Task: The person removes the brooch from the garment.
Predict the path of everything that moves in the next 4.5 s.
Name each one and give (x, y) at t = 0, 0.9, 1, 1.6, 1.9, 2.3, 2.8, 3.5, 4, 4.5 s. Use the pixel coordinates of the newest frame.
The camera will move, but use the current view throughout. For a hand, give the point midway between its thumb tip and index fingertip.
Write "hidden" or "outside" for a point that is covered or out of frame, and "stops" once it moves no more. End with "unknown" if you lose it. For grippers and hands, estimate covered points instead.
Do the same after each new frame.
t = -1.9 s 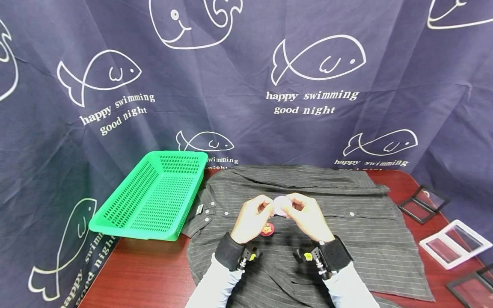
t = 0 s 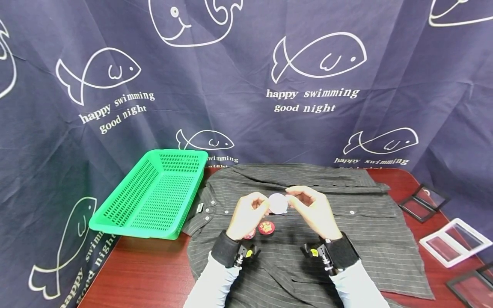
purple and yellow round brooch with white back: (278, 204) (276, 203) (276, 204) (277, 205) (278, 206) (281, 205) (302, 201) (339, 204) (366, 210) (399, 211)
left hand: (275, 205) (271, 205) (272, 206) (273, 207) (275, 207) (277, 208) (271, 201) (250, 215) (248, 236) (247, 243)
right hand: (292, 196) (291, 204) (290, 206) (289, 213) (291, 214) (295, 212) (316, 206) (353, 211) (380, 218) (412, 217)

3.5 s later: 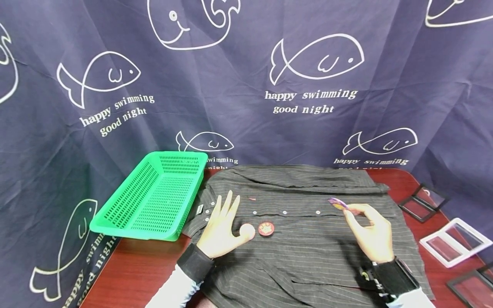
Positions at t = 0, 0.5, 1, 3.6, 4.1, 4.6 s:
purple and yellow round brooch with white back: (338, 204) (365, 211) (399, 211) hidden (418, 206) (418, 206)
left hand: (249, 216) (248, 237) (247, 244) (247, 244) unknown
right hand: (352, 211) (380, 219) (411, 217) unknown

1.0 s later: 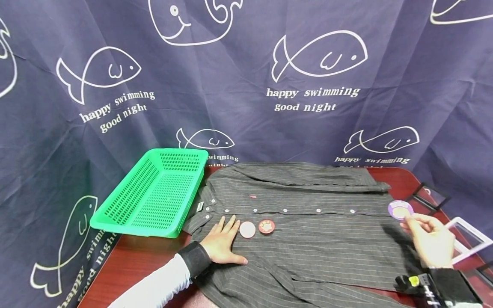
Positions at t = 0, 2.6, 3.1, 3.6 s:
purple and yellow round brooch with white back: (400, 210) hidden (419, 206) (419, 205)

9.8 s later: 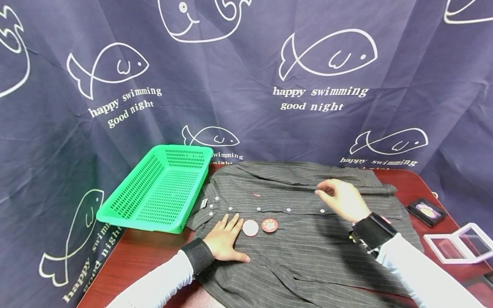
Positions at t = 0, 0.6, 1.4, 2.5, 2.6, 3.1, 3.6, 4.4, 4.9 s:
right hand: (322, 191) (278, 210) (258, 224) (260, 227) (260, 226) (262, 225) (261, 225) stops

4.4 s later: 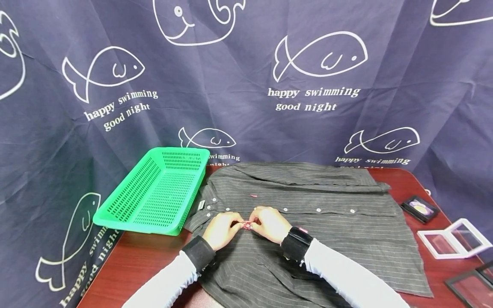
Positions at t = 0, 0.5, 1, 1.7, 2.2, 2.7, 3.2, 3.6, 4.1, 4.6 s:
pink round brooch: (247, 225) (246, 227) (245, 230) (245, 235) stops
left hand: (248, 226) (248, 230) (247, 233) (249, 232) (251, 238) stops
right hand: (256, 225) (256, 229) (255, 232) (256, 239) (255, 242) stops

